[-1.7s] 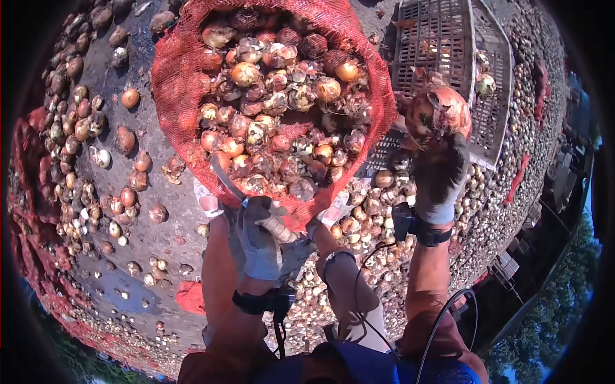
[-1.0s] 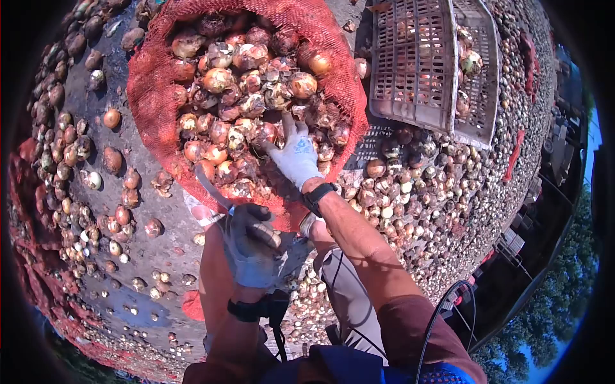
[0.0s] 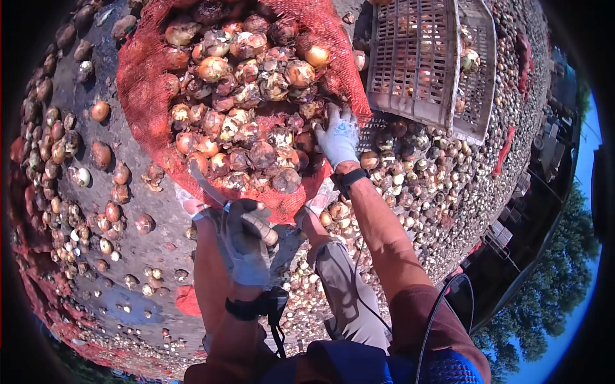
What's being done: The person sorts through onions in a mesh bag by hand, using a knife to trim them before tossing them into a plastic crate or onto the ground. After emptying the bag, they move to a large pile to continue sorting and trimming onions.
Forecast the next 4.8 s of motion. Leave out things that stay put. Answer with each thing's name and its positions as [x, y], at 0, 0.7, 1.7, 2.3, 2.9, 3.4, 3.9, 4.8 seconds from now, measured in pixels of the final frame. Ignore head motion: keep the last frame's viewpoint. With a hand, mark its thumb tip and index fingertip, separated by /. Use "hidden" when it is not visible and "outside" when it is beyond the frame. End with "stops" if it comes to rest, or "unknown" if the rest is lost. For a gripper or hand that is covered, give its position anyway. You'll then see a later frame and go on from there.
curved knife with wooden handle: [228, 205] [230, 212] [245, 214] [223, 215] [132, 364] [218, 254] [167, 227] [305, 119]
red mesh bag of onions: [242, 104] [241, 119] [245, 120] [242, 125] [260, 110] [247, 75] [248, 68] [248, 68]
left hand: [235, 208]/[256, 210] [235, 211]/[256, 211] [250, 218]/[271, 226] [228, 218]/[248, 226] [139, 368]/[180, 361] [230, 271]/[256, 264] [189, 249]/[224, 249] [313, 125]/[324, 136]
right hand: [319, 127]/[329, 109] [310, 140]/[310, 118] [310, 209]/[300, 196] [272, 230]/[272, 224] [352, 323]/[358, 313] [304, 211]/[304, 190] [367, 19]/[378, 9] outside

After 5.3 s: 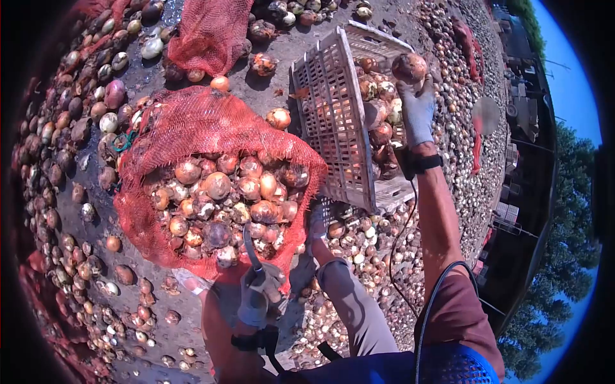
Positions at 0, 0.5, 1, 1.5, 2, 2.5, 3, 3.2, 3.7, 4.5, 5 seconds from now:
curved knife with wooden handle: [258, 267] [244, 274] [248, 265] [228, 279] [245, 285] [229, 293] [237, 293] [230, 296] [223, 297] [202, 299] [198, 305]
red mesh bag of onions: [219, 182] [219, 182] [219, 182] [219, 182] [219, 182] [219, 182] [219, 182] [219, 182] [219, 182] [219, 182] [201, 203]
golden onion: [279, 118] [273, 117] [361, 92] [349, 87] stops
yellow-orange onion: [217, 185] [217, 185] [217, 185] [208, 187] [362, 133] [322, 155] hidden hidden hidden hidden hidden
dark purple onion: [217, 234] [217, 234] [217, 234] [217, 234] [217, 234] [213, 236] [265, 181] [265, 181] hidden hidden hidden
left hand: [265, 273]/[274, 275] [250, 275]/[259, 277] [255, 272]/[264, 272] [233, 284]/[248, 283] [247, 289]/[264, 293] [235, 301]/[249, 301] [237, 302]/[257, 301] [231, 304]/[248, 300] [225, 305]/[242, 305] [203, 307]/[222, 307] [202, 312]/[215, 311]
right hand: [400, 82]/[423, 74] [270, 122]/[274, 106] [348, 109]/[383, 82] [220, 201]/[201, 190] [361, 157]/[378, 124] [214, 242]/[225, 217] [327, 186]/[340, 154] [210, 209]/[195, 185] [189, 192]/[190, 161] [187, 174]/[158, 146] [135, 172]/[137, 160]

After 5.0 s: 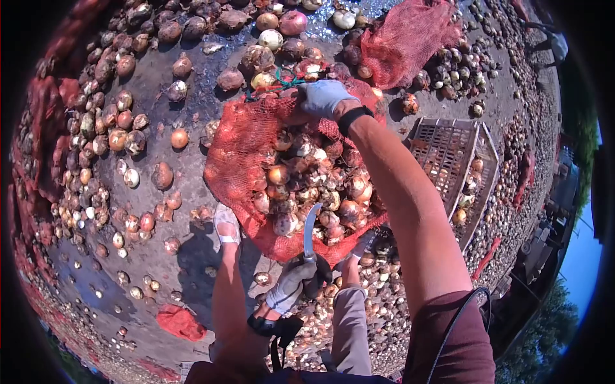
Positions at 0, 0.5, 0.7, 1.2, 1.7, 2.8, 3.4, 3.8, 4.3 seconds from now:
curved knife with wooden handle: [308, 256] [269, 290] [237, 256] [247, 247] [266, 241] [211, 247] stops
red mesh bag of onions: [293, 168] [318, 202] [315, 189] [302, 174] stops
dark red onion: hidden hidden [332, 230] [322, 204] [498, 205] hidden hidden hidden hidden
smooth orange onion: hidden hidden [274, 215] [274, 215] [274, 215] [452, 210] hidden hidden hidden
grey-brown onion: hidden hidden hidden hidden hidden [263, 231] [263, 222] [467, 229] hidden
left hand: [314, 265]/[322, 270] [268, 305]/[281, 307] [231, 260]/[249, 264] [243, 255]/[261, 255] [252, 251]/[277, 243] [206, 246]/[218, 252] [212, 251]/[225, 256] [212, 246]/[227, 249] [214, 248]/[225, 258]
right hand: [301, 103]/[304, 94] [400, 263]/[407, 266] [367, 85]/[373, 79] [313, 214]/[332, 186] [481, 206]/[511, 202] [434, 217]/[467, 212] [264, 239]/[255, 221] [459, 226]/[477, 221] [255, 218]/[245, 206]

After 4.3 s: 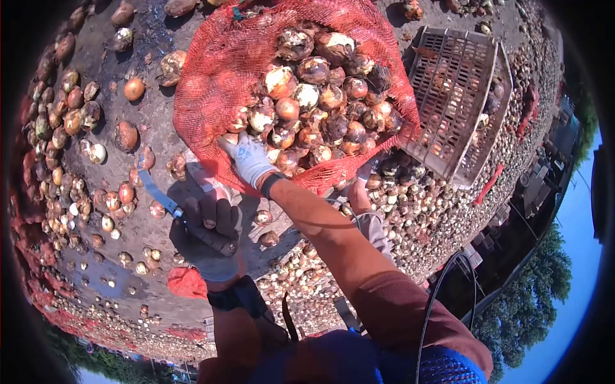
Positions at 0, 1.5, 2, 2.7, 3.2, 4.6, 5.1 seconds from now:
curved knife with wooden handle: [179, 213] [213, 193] [209, 202] [181, 210] [169, 206] [164, 223] [248, 185]
left hand: [177, 217]/[196, 225] [207, 199]/[235, 206] [199, 212]/[229, 215] [174, 216]/[199, 227] [159, 214]/[190, 219] [168, 238]/[189, 231] [244, 190]/[273, 197]
right hand: [237, 153]/[223, 141] [262, 141]/[252, 128] [232, 124]/[229, 108] [203, 104]/[203, 100] [193, 113]/[206, 105] [234, 126]/[224, 91] [496, 138]/[524, 138]

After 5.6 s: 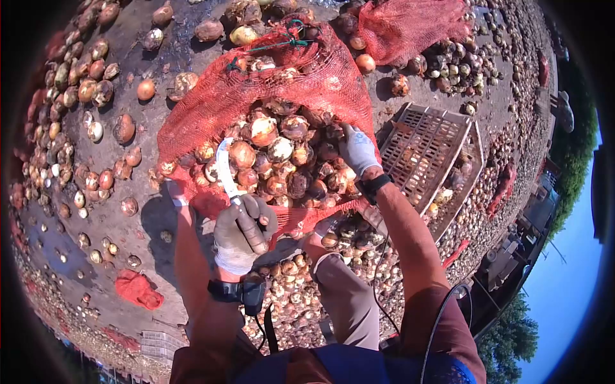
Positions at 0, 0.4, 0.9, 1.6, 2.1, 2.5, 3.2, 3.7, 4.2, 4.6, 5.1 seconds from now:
curved knife with wooden handle: [236, 201] [242, 201] [241, 208] [246, 209] [239, 206] [241, 203] [231, 200] [244, 203] [246, 205] [241, 208] [241, 203]
red mesh bag of onions: [269, 132] [278, 129] [281, 133] [281, 133] [281, 133] [281, 133] [281, 133] [281, 133] [289, 129] [301, 128] [287, 128]
brown and white onion: hidden [330, 84] [310, 104] hidden hidden hidden hidden hidden hidden hidden hidden
right hand: [342, 141]/[343, 125] [349, 81]/[350, 72] [305, 116]/[317, 97] [382, 177]/[397, 157] [273, 181]/[275, 153] [292, 186]/[302, 161] [264, 114]/[274, 110] [359, 176]/[398, 158] [364, 145]/[367, 143] [247, 136]/[261, 108] [382, 95]/[382, 78]

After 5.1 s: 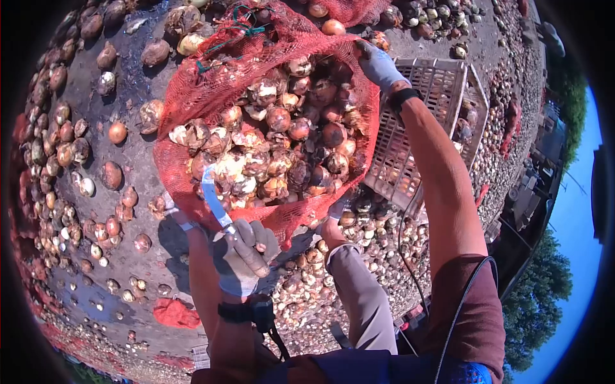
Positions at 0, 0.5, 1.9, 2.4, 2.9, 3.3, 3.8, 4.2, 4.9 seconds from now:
curved knife with wooden handle: [230, 229] [237, 223] [236, 225] [255, 224] [248, 223] [238, 224] stops
dirty brown onion: hidden hidden hidden hidden [335, 122] [321, 119] [462, 159] [462, 148] [462, 148]
left hand: [229, 230]/[246, 246] [241, 226]/[253, 240] [230, 221]/[250, 225] [242, 230]/[275, 232] [242, 227]/[263, 241] [240, 227]/[255, 242] [234, 225]/[253, 240] [233, 226]/[250, 242] [236, 233]/[252, 240]
right hand: [360, 59]/[354, 40] [317, 88]/[316, 80] [321, 116]/[320, 114] [322, 129]/[319, 113] [462, 168]/[484, 163] [315, 128]/[323, 113] [436, 156]/[471, 149] [323, 139]/[324, 115] [266, 96]/[269, 92]

